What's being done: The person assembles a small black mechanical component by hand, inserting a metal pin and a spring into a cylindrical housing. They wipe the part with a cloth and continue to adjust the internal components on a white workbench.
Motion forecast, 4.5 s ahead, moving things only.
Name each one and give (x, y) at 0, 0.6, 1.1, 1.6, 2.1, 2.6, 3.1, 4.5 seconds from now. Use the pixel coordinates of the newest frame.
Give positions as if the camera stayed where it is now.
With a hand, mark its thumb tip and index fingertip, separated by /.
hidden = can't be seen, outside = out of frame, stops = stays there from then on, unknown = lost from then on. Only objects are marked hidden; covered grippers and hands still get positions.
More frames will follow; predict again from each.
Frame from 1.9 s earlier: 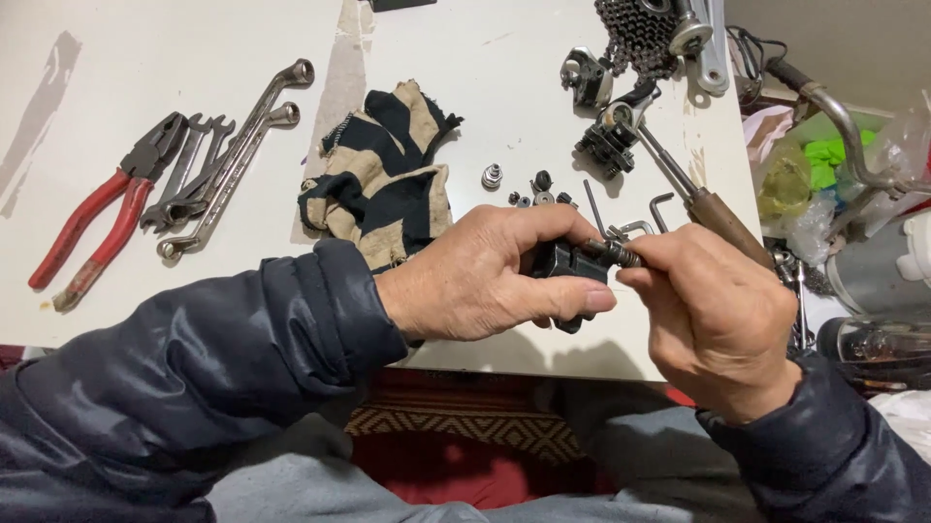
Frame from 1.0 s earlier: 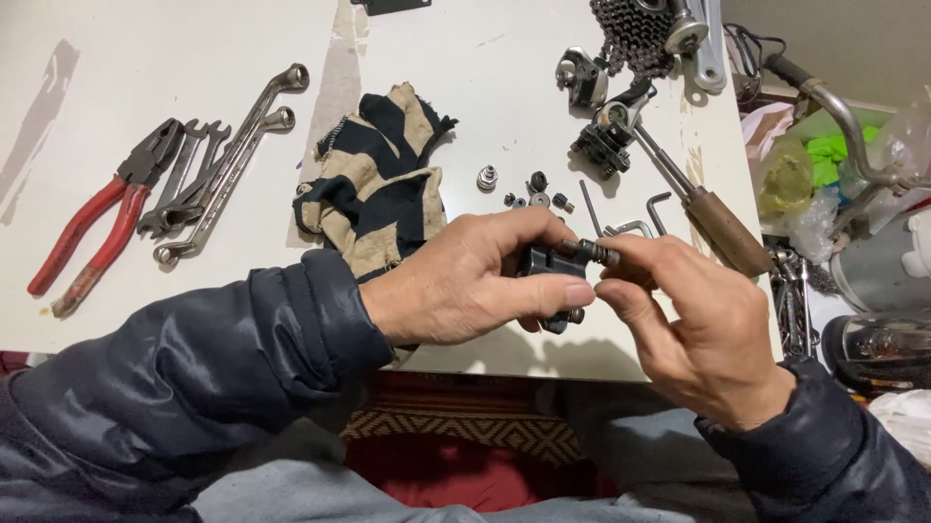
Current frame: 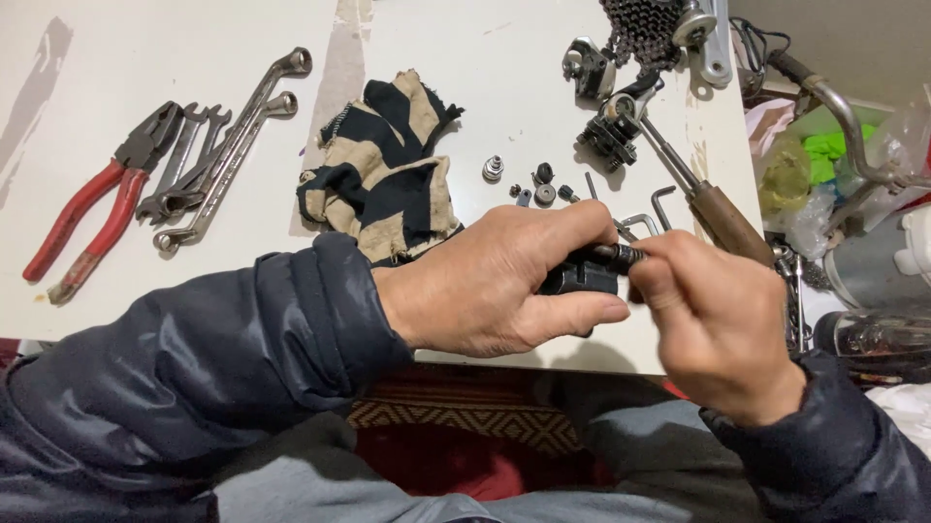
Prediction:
black cylindrical housing: (582, 278) (567, 266) (568, 275) (563, 290) (572, 280) (564, 248) (576, 271) (336, 158)
black and beige striped cloth: (381, 171) (381, 171) (381, 171) (381, 171) (381, 171) (381, 171) (381, 171) (528, 296)
metal bolt with spring: (621, 256) (611, 251) (608, 260) (600, 270) (617, 267) (604, 232) (623, 237) hidden
left hand: (617, 312)/(592, 268) (607, 298)/(588, 270) (602, 310)/(593, 272) (595, 316)/(584, 281) (608, 318)/(601, 277) (606, 270)/(597, 249) (616, 239)/(587, 250) (317, 122)/(336, 121)
right hand: (643, 268)/(634, 271) (628, 268)/(622, 249) (629, 259)/(622, 314) (621, 268)/(612, 321) (638, 280)/(632, 283) (626, 241)/(620, 275) (628, 237)/(637, 231) (630, 307)/(595, 267)

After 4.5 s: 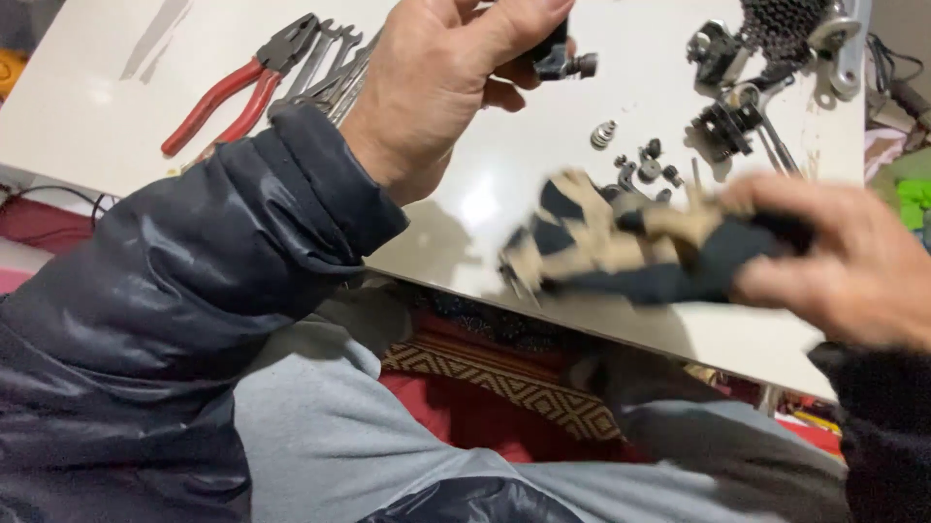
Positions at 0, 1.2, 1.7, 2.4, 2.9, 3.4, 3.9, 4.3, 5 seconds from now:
black cylindrical housing: (544, 52) (492, 31) (460, 3) (519, 71) (503, 82) (535, 72) (551, 99) (547, 84) (538, 74)
black and beige striped cloth: (647, 247) (540, 117) outside (614, 81) (597, 68) (644, 40) (620, 111) (614, 119) (612, 115)
left hand: (554, 5)/(548, 18) outside outside (577, 125)/(549, 55) (582, 137)/(540, 73) (566, 119)/(567, 35) (585, 140)/(597, 38) (576, 121)/(578, 20) (584, 112)/(575, 20)
right hand: (744, 280)/(711, 236) (442, 177)/(411, 142) outside (607, 55)/(585, 32) (597, 82)/(576, 58) (698, 18)/(648, 15) (639, 94)/(609, 53) (651, 60)/(621, 49) outside/(582, 13)

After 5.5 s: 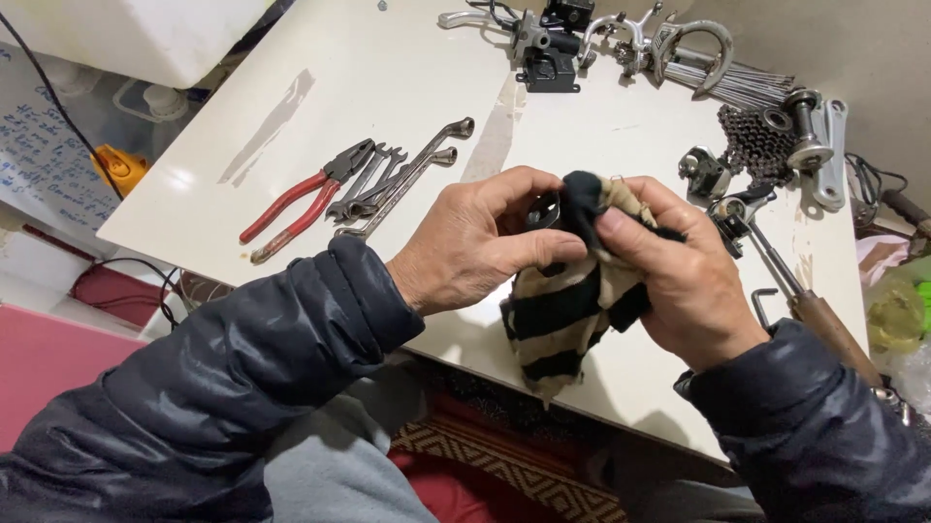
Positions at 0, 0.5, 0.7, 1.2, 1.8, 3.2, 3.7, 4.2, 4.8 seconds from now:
black cylindrical housing: (541, 212) (541, 193) (536, 182) (547, 198) (543, 233) (560, 255) (551, 219) (561, 236) (554, 229)
black and beige striped cloth: (576, 279) (603, 248) (608, 249) (590, 292) (601, 295) (609, 296) (596, 291) (590, 302) (598, 294)
metal bolt with spring: hidden (585, 182) (563, 149) (582, 176) (586, 205) hidden hidden hidden hidden
left hand: (578, 251)/(581, 208) (558, 234)/(550, 175) (549, 205)/(537, 169) (560, 208)/(552, 201) (563, 188)/(549, 233) (587, 301)/(597, 241) (588, 258)/(595, 213) (596, 279)/(600, 223) (589, 265)/(574, 214)
right hand: (604, 217)/(589, 200) (660, 184)/(617, 180) (653, 187)/(608, 192) (587, 251)/(581, 241) (595, 267)/(590, 243) (613, 248)/(610, 244) (608, 239)/(602, 201) (606, 245)/(609, 228) (625, 226)/(627, 227)

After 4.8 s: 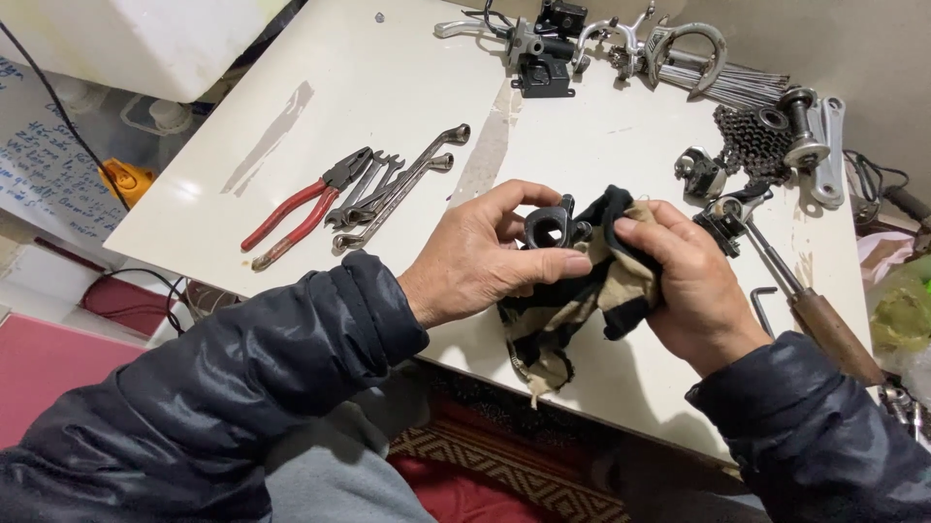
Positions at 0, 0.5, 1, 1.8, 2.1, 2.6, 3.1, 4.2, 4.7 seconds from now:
black cylindrical housing: (548, 230) (539, 202) (558, 229) (559, 227) (562, 231) (566, 235) (570, 241) (565, 235) (563, 232)
black and beige striped cloth: (585, 291) (557, 313) stops
left hand: (582, 265)/(568, 215) (560, 215)/(553, 220) (569, 285)/(568, 219) (566, 270)/(570, 228) (565, 273)/(571, 228) (565, 282)/(581, 223) (568, 289)/(585, 227) (562, 283)/(579, 224) (565, 280)/(581, 227)
right hand: (620, 226)/(623, 227) (589, 253)/(570, 208) (581, 258)/(568, 240) (582, 261)/(572, 267) (581, 267)/(575, 262) (583, 268)/(584, 254) (588, 271)/(599, 270) (590, 266)/(590, 261) (589, 271)/(583, 262)

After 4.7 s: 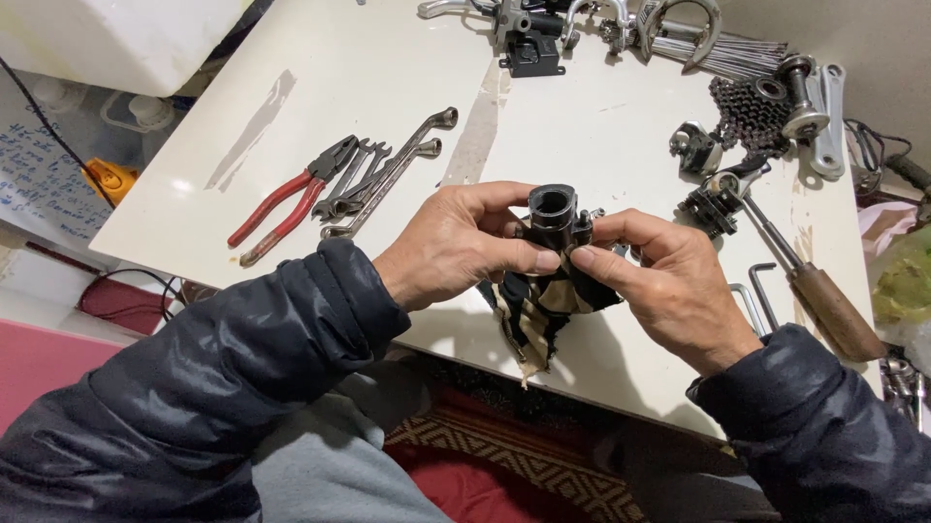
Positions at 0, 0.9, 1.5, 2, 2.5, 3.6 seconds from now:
black cylindrical housing: (553, 216) (553, 216) (563, 206) (568, 202) (582, 192) (593, 186)
left hand: (555, 265)/(570, 210) (554, 261)/(570, 213) (549, 259)/(569, 190) (543, 242)/(554, 185) (552, 231)/(563, 192) (557, 228)/(569, 226)
right hand: (580, 255)/(575, 246) (578, 259)/(591, 248) (583, 250)/(594, 241) (582, 249)/(596, 245) (591, 240)/(577, 252) (607, 227)/(589, 252)

